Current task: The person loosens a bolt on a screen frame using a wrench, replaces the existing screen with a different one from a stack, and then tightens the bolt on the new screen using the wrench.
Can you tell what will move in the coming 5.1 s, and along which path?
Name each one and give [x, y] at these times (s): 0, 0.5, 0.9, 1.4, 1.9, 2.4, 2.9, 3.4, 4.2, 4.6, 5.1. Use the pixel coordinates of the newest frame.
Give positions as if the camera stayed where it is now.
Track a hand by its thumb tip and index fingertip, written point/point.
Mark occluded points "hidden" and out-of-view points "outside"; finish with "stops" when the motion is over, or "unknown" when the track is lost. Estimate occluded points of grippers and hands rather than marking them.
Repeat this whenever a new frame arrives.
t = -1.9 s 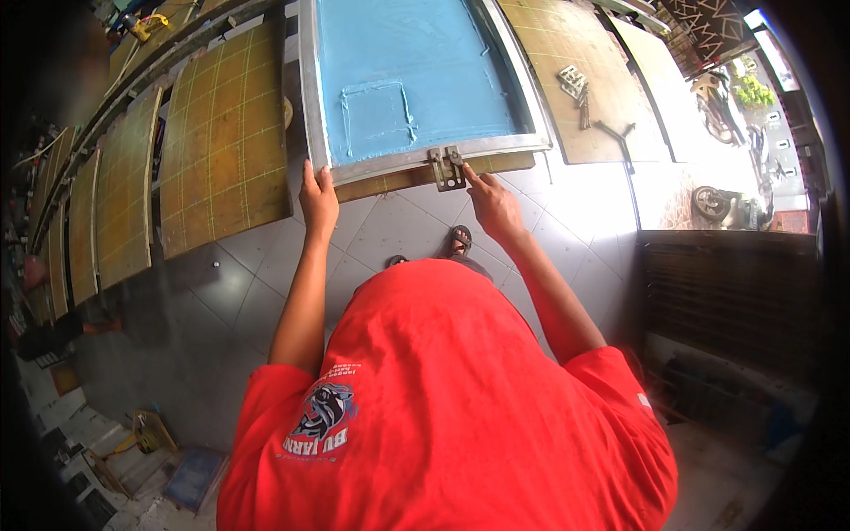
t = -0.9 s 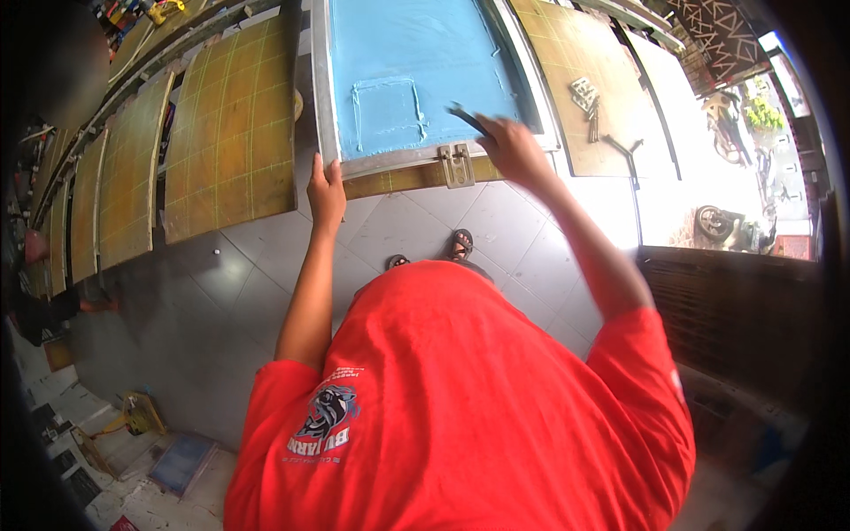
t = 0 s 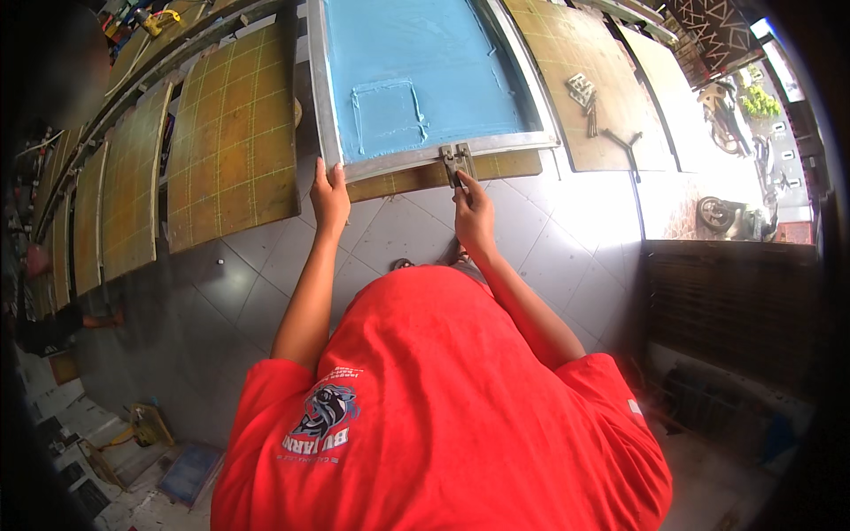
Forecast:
small open-end wrench: [465, 187] [467, 163] [416, 133] [443, 150] [442, 158] [441, 159] [458, 153] [462, 155] [439, 155] [440, 155] [479, 150]
right hand: [460, 192]/[460, 175] [472, 176]/[466, 160] [417, 131]/[422, 132] [445, 158]/[455, 155] [454, 157]/[451, 152] [450, 159]/[448, 148] [466, 156]/[467, 148] [465, 158]/[465, 145] [444, 160]/[447, 151] [445, 161]/[454, 155] [476, 159]/[488, 154]

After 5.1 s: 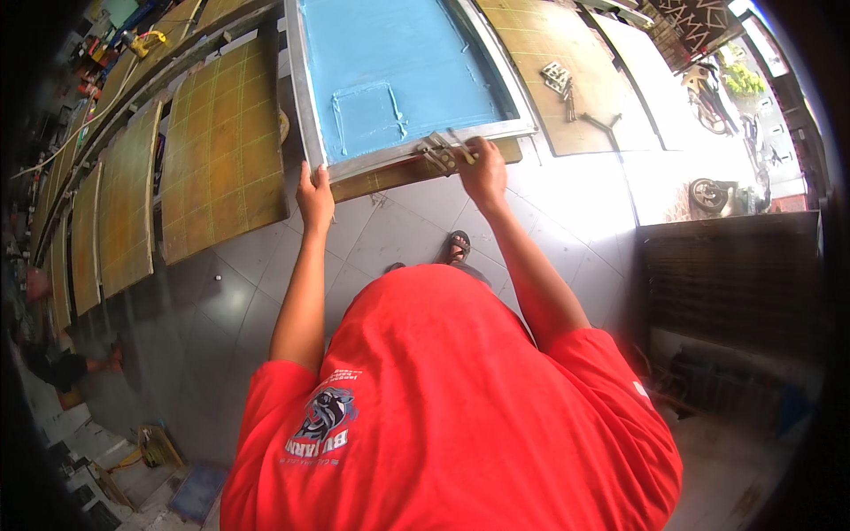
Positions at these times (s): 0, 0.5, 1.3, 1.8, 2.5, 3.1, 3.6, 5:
slotted metal clamp bracket: [442, 155] [438, 156] [530, 140] [534, 140] [544, 135] [566, 99] [554, 84] [559, 82]
small open-end wrench: [458, 143] [474, 154] [560, 138] [564, 142] [572, 148] [585, 122] [576, 94] [552, 139]
left hand: [323, 166]/[305, 162] [323, 165]/[306, 161] [323, 165]/[306, 161] [322, 165]/[306, 162] [322, 166]/[307, 163] [319, 170]/[302, 167] [313, 175]/[299, 174] [305, 178]/[307, 178]
right hand: [456, 152]/[468, 146] [456, 164]/[455, 172] [543, 146]/[542, 154] [549, 144]/[545, 148] [557, 142]/[554, 148] [571, 114]/[566, 116] [563, 94]/[561, 97] [535, 148]/[540, 143]

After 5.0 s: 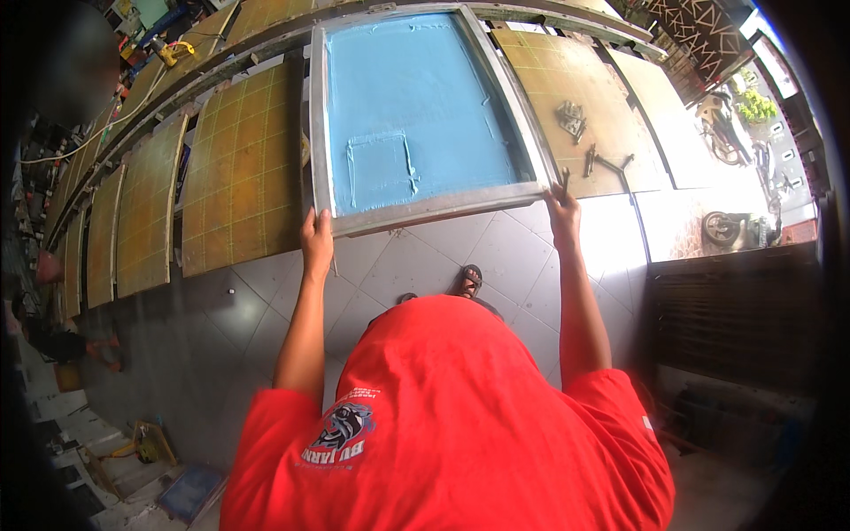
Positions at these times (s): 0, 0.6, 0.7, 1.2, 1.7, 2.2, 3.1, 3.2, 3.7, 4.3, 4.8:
small open-end wrench: [564, 182] [571, 211] [574, 212] [578, 207] [571, 207] [562, 179] [562, 207] [557, 202] [556, 196] stops
left hand: [323, 211]/[325, 210] [326, 231]/[321, 223] [326, 231]/[317, 223] [331, 227]/[321, 220] [324, 218]/[327, 227] [323, 196]/[328, 210] [315, 194]/[320, 201] [316, 189]/[319, 197] [324, 188]/[326, 199] stops
right hand: [547, 192]/[553, 185] [549, 216]/[554, 209] [550, 215]/[555, 208] [558, 211]/[558, 206] [557, 211]/[552, 217] [547, 186]/[543, 189] [574, 215]/[569, 211] [572, 207]/[568, 205] [571, 195]/[568, 195] [571, 190]/[569, 197] [570, 189]/[576, 195]

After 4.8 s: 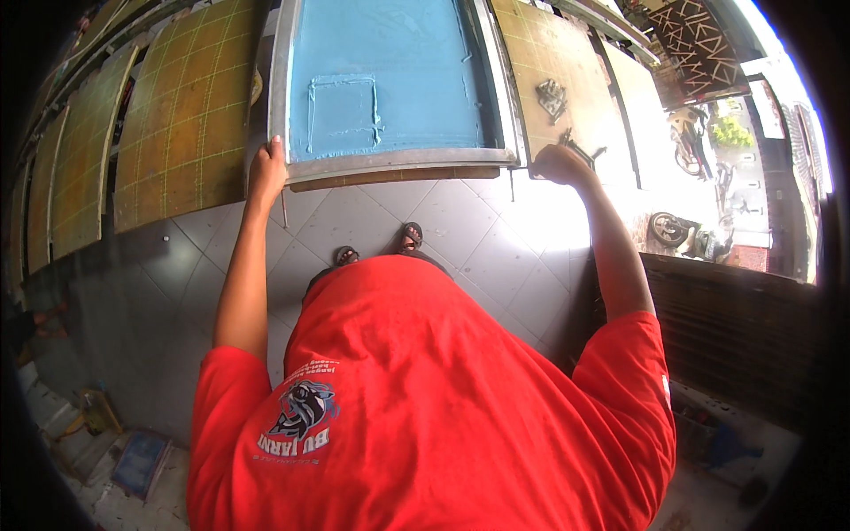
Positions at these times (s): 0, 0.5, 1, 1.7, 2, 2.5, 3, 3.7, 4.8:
aluminium screen frame with blue mesh: [388, 66] [387, 66] [379, 73] [376, 67] [371, 65] [378, 61] [391, 61] [379, 62] [380, 69]
small open-end wrench: [522, 167] [480, 175] [420, 188] [301, 178] [301, 176] [318, 160] [333, 167] [335, 161] [282, 181]
left hand: [278, 136]/[277, 148] [281, 134]/[278, 150] [284, 131]/[281, 143] [291, 129]/[278, 142] [285, 134]/[279, 140] [325, 175]/[323, 158] [325, 173]/[328, 165] [331, 167]/[332, 163] [277, 159]/[283, 174]
right hand: [537, 168]/[542, 175] [521, 168]/[522, 169] [442, 192]/[440, 193] [311, 177]/[325, 175] [315, 173]/[322, 161] [325, 164]/[315, 142] [375, 151]/[383, 122] [502, 151]/[520, 143] [496, 152]/[520, 141]

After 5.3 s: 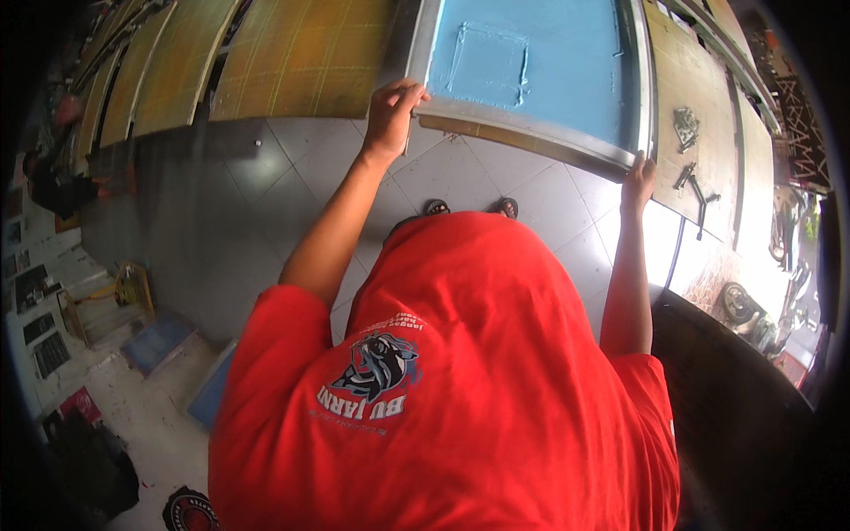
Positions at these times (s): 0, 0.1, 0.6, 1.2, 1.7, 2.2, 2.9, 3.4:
small open-end wrench: hidden hidden hidden hidden [351, 126] [392, 150] [379, 186] [382, 184]
left hand: [418, 87]/[419, 102] [423, 87]/[422, 102] [421, 80]/[409, 104] [409, 75]/[403, 102] [375, 117]/[360, 136] [411, 145]/[407, 151] [391, 131]/[389, 139] [379, 129]/[385, 140]
right hand: [639, 151]/[643, 158] [644, 153]/[636, 162] [647, 150]/[633, 160] [649, 149]/[635, 161] [652, 163]/[640, 165] [633, 204]/[622, 200] [619, 195]/[612, 198] [613, 193]/[607, 197]

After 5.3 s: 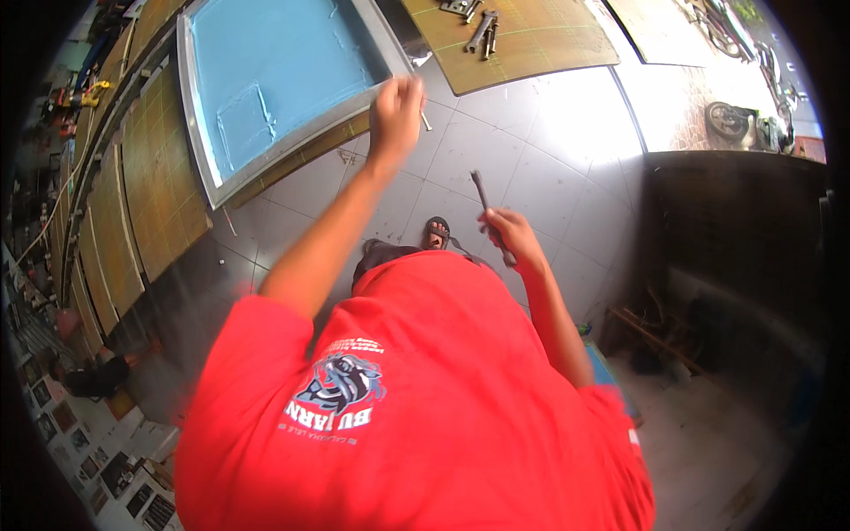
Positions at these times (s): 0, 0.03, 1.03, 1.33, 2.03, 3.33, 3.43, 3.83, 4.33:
Y-shaped socket wrench: [490, 218] [482, 213] [450, 178] [451, 174] [446, 169] [457, 167] [455, 165] [437, 172] [437, 167]
left hand: [424, 87]/[429, 86] [415, 112]/[421, 112] [435, 133]/[439, 133] [435, 132]/[441, 131] [427, 124]/[438, 128] [438, 128]/[447, 130] [436, 128]/[446, 130] [429, 128]/[433, 131] [426, 125]/[437, 131]
right hand: [489, 213]/[481, 223] [481, 205]/[473, 216] [454, 166]/[446, 176] [453, 162]/[446, 172] [447, 155]/[440, 165] [491, 171]/[488, 176] [496, 165]/[505, 162] [450, 161]/[441, 172] [445, 157]/[435, 166]

